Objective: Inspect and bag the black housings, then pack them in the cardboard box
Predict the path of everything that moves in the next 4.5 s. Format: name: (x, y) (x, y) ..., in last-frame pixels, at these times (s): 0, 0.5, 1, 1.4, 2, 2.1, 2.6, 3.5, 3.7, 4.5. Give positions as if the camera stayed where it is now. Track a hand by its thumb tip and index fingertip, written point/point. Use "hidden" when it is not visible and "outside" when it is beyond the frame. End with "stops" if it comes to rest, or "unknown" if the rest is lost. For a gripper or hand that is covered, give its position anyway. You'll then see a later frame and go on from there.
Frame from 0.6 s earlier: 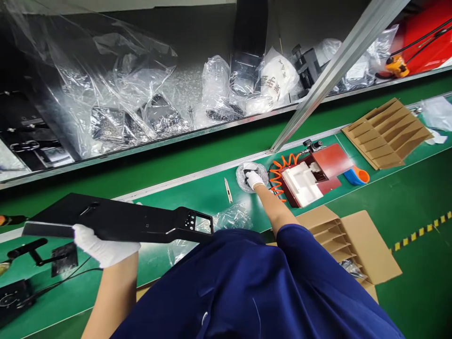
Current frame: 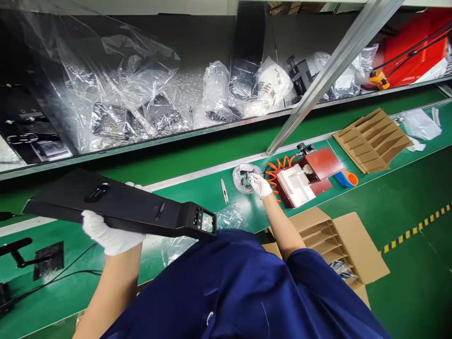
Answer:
black plastic housing: (127, 207) (116, 226) (155, 226) (168, 237) (174, 235) (174, 237) (171, 241) (231, 255) (233, 257) (218, 255)
left hand: (88, 210)/(114, 188) (59, 235)/(105, 200) (78, 226)/(138, 183) (120, 209)/(154, 181) (128, 212)/(154, 190) (130, 215)/(156, 191) (95, 228)/(156, 188) (175, 229)/(240, 199) (189, 227)/(221, 196) (173, 234)/(197, 201)

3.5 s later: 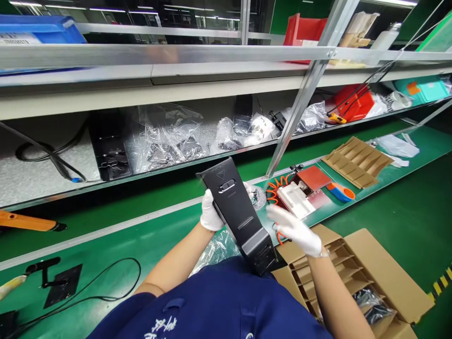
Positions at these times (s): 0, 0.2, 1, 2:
black plastic housing: (239, 215) (240, 217) (230, 220) (325, 247)
clear plastic bag: (218, 250) (218, 250) (218, 250) (231, 242)
left hand: (208, 188)/(242, 184) (214, 193)/(230, 184) (204, 198)/(215, 187) (250, 234)/(244, 232)
right hand: (268, 230)/(261, 211) (233, 192)/(230, 169) (213, 182)/(212, 167) (349, 277)/(341, 266)

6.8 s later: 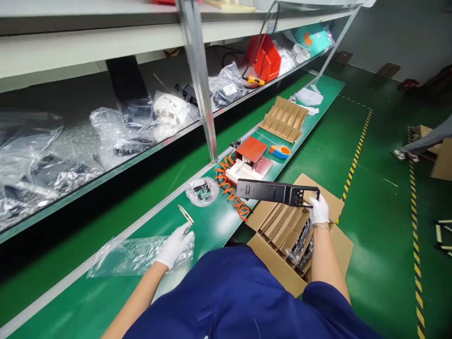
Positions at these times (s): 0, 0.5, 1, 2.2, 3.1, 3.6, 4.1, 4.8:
black plastic housing: hidden (180, 187) (23, 212) (75, 148) (67, 210) (98, 220) (123, 228) (169, 227)
clear plastic bag: (140, 256) (80, 292) stops
left hand: (192, 226)/(193, 217) (173, 228)/(171, 225) (67, 249)/(77, 248) (121, 236)/(99, 211) (48, 228)/(107, 222) unknown

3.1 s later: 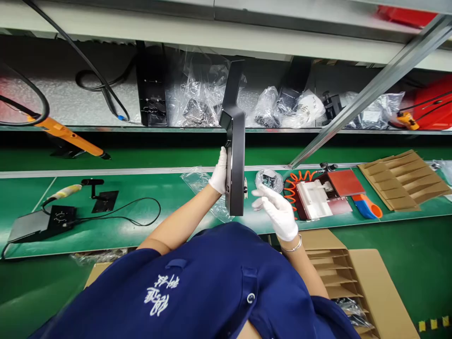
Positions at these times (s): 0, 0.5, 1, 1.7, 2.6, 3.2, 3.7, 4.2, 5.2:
black plastic housing: (234, 141) (238, 157) (241, 172) (267, 194) (251, 195) (288, 245) (271, 236) (274, 237) (260, 224)
clear plastic bag: (205, 188) (205, 188) (205, 188) (205, 188) (205, 188) (208, 190) (211, 191) (215, 192) (234, 203)
right hand: (261, 200)/(254, 186) (266, 199)/(260, 193) (277, 197)/(269, 192) (322, 193)/(325, 192) (311, 206)/(306, 199) (324, 275)/(329, 292) (302, 249)/(303, 256) (307, 243)/(307, 246) (278, 234)/(279, 239)

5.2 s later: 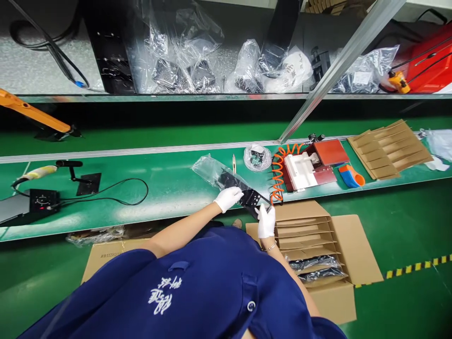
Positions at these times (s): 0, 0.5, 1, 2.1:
black plastic housing: (246, 195) (230, 185) (220, 186) (222, 161)
clear plastic bag: (219, 175) (222, 181) (216, 184) (213, 154)
left hand: (241, 194)/(239, 200) (241, 192)/(239, 200) (242, 217)/(239, 220) (178, 137)/(182, 115)

